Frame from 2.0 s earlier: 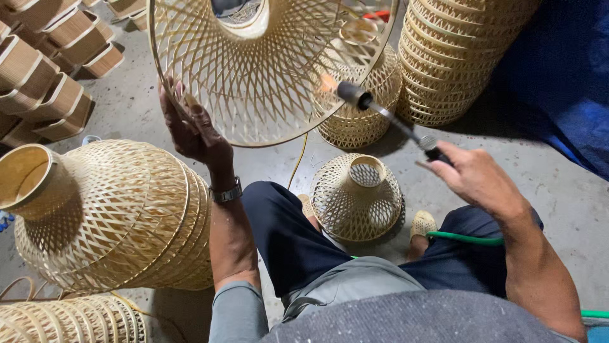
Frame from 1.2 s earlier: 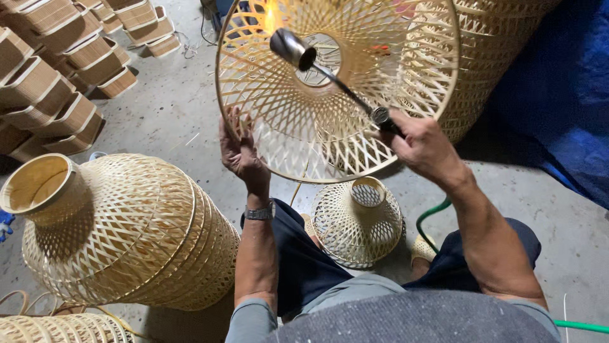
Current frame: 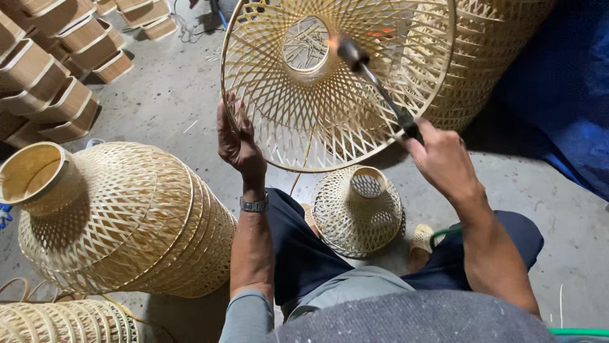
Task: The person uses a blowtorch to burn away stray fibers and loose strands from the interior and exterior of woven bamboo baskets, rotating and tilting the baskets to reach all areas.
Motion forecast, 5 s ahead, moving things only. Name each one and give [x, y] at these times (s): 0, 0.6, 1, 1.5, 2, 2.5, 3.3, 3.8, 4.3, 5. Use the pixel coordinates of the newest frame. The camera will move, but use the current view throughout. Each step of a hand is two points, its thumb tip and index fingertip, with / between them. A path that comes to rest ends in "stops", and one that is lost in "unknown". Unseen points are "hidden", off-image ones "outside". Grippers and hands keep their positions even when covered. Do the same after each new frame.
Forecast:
gas blowtorch: [385, 95] [362, 135] [323, 135] [373, 161] [362, 100] [315, 99] [396, 115] [434, 123] [397, 96] [398, 110]
woven bamboo basket: [333, 67] [309, 72] [329, 84] [303, 82] [325, 91] [373, 123] [363, 125] [147, 98] [131, 137] [114, 177]
left hand: [245, 121]/[222, 100] [236, 126]/[212, 108] [247, 137]/[225, 119] [235, 130]/[211, 113] [256, 139]/[237, 122] [332, 158]/[316, 139] [292, 163]/[293, 162] [61, 113]/[36, 102] unknown
right hand: [402, 142]/[404, 127] [394, 177]/[387, 155] [359, 171]/[353, 150] [405, 191]/[401, 174] [382, 141]/[389, 137] [337, 151]/[333, 142] [406, 139]/[413, 132] [421, 144]/[428, 151] [399, 149]/[408, 148] [407, 161]/[412, 159]

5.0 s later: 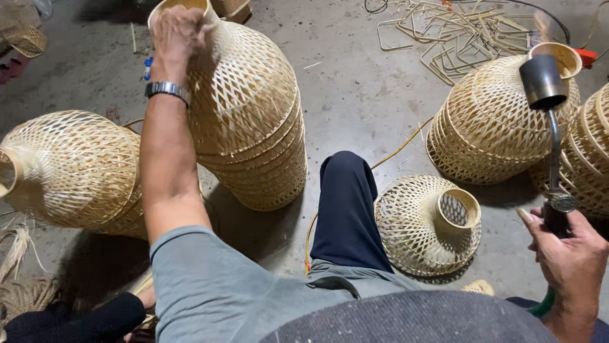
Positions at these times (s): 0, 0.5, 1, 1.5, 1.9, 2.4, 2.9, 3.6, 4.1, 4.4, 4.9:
gas blowtorch: [555, 157] [562, 168] [572, 171] [572, 167] [554, 164] [538, 175] [556, 173] [539, 255] [507, 246] [520, 259] [520, 229]
woven bamboo basket: [233, 86] [233, 90] [221, 91] [217, 89] [163, 91] [135, 98] [296, 123] stops
woven bamboo basket: [429, 226] [429, 226] [429, 226] [429, 226] [429, 226] [429, 226] [429, 226] [442, 227] [443, 225] [437, 224] [442, 227]
stack of woven bamboo baskets: [255, 160] [255, 160] [255, 160] [236, 151] [204, 141] [198, 149] [222, 152] stops
left hand: [209, 26]/[199, 30] [221, 33]/[213, 27] [328, 166]/[329, 164] [298, 175]/[302, 172] [264, 173]/[273, 165] [203, 121]/[185, 87] [254, 116]/[248, 84] [435, 217]/[425, 214] [411, 193]/[408, 191] [399, 184]/[399, 199] [437, 207]/[428, 201]
right hand: [527, 215]/[534, 216] [527, 222]/[537, 225] [536, 226]/[547, 229] [541, 222]/[555, 223] [529, 222]/[544, 218] [519, 222]/[529, 228] [524, 231]/[537, 237] [542, 284]/[558, 294] [516, 269]/[533, 279] [533, 285]/[548, 291] [527, 253]/[548, 269]

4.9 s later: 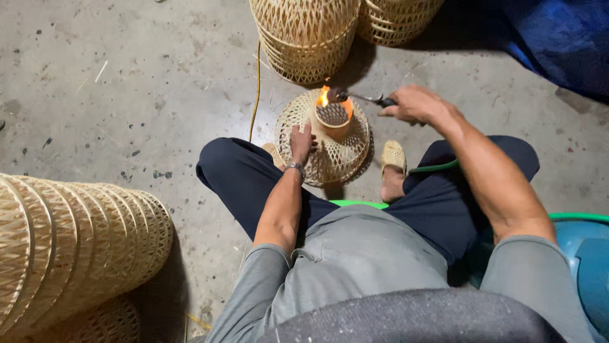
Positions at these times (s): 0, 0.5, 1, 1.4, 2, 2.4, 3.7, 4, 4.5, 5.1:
gas blowtorch: [365, 98] [378, 99] [399, 82] [416, 83] [451, 78] [446, 98] [329, 127] [340, 120] [342, 114] [361, 91]
woven bamboo basket: [324, 136] [323, 148] [348, 115] [369, 105] [380, 102] [375, 101] [244, 27] [235, 26] [235, 25] [223, 21]
left hand: [307, 124]/[299, 123] [321, 125]/[310, 120] [318, 114]/[311, 109] [338, 131]/[333, 129] [384, 115]/[388, 99] [358, 114]/[358, 110] [216, 93]/[210, 81] [208, 93]/[203, 80] [211, 90]/[210, 77] [190, 95]/[198, 75]
right hand: [382, 113]/[401, 113] [391, 119]/[406, 117] [415, 107]/[434, 114] [429, 107]/[446, 113] [458, 102]/[478, 112] [459, 118]/[473, 127] [366, 153]/[363, 137] [372, 150]/[369, 133] [370, 149]/[372, 138] [376, 132]/[379, 126]

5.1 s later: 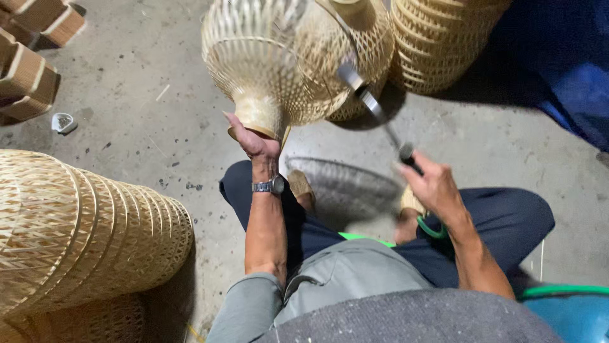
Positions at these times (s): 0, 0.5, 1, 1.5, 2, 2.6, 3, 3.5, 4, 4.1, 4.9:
gas blowtorch: [388, 129] [347, 152] [383, 116] [345, 150] [370, 123] [379, 124] [379, 113] [361, 145] [374, 126] [392, 105] [357, 139]
woven bamboo basket: [276, 59] [271, 60] [265, 56] [260, 53] [260, 54] [259, 58] [258, 53] [261, 59] [258, 49] [257, 48] [264, 46]
left hand: [238, 115]/[247, 100] [244, 114]/[248, 98] [245, 107]/[243, 94] [234, 110]/[236, 94] [224, 105]/[234, 89] [213, 103]/[229, 86] [221, 107]/[232, 91] [234, 108]/[240, 93] [225, 100]/[233, 86] [219, 101]/[228, 85] [231, 96]/[235, 81]
right hand: [399, 169]/[403, 163] [376, 189]/[373, 173] [391, 167]/[392, 160] [382, 180]/[380, 164] [384, 170]/[386, 159] [396, 174]/[393, 163] [386, 169]/[387, 159] [388, 175]/[390, 167] [391, 170]/[389, 161] [403, 156]/[403, 152] [382, 177]/[380, 161]

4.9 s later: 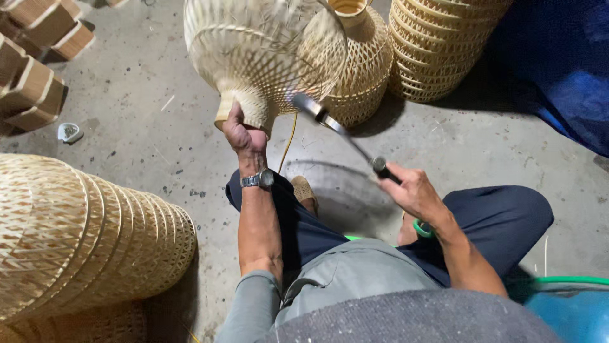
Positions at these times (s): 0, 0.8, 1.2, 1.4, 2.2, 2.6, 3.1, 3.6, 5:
gas blowtorch: [354, 145] [371, 120] [346, 141] [348, 137] [355, 113] [359, 111] [437, 75] [481, 55] [465, 78]
woven bamboo basket: [264, 55] [255, 59] [257, 57] [262, 63] [268, 61] [274, 61] [291, 69] [286, 95] [227, 61]
left hand: [231, 103]/[235, 89] [226, 103]/[230, 89] [226, 105]/[231, 89] [234, 106]/[238, 91] [281, 128]/[283, 123] [271, 130]/[277, 119] [255, 111]/[254, 104] [208, 95]/[209, 86] [220, 97]/[231, 95]
right hand: [378, 181]/[377, 166] [387, 164]/[389, 158] [377, 172]/[377, 160] [373, 173]/[372, 159] [385, 157]/[386, 151] [409, 144]/[403, 137] [463, 124]/[464, 128] [521, 110]/[519, 122] [517, 123]/[507, 130]

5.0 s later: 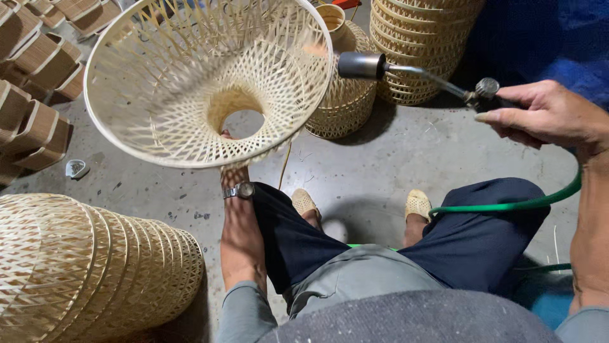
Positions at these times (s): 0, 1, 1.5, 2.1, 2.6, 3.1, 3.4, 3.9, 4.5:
gas blowtorch: [438, 80] [398, 92] [393, 68] [396, 42] [378, 54] [420, 47] [417, 49] [384, 91] [383, 107]
woven bamboo basket: [214, 86] [224, 61] [232, 72] [255, 98] [275, 102] [307, 130] [339, 142] [303, 119] [251, 89]
left hand: [211, 120]/[221, 116] [170, 118]/[182, 114] [157, 102]/[170, 107] [185, 118]/[192, 117] [254, 136]/[249, 126] [274, 166]/[279, 145] [248, 170]/[257, 149] [245, 163]/[218, 139] [212, 146]/[175, 127]
right hand: [492, 117]/[484, 125] [451, 126]/[444, 131] [456, 103]/[445, 102] [435, 81]/[422, 74] [409, 104]/[408, 99] [411, 100]/[421, 99] [423, 99]/[434, 97] [411, 135]/[416, 117] [406, 145]/[410, 126]

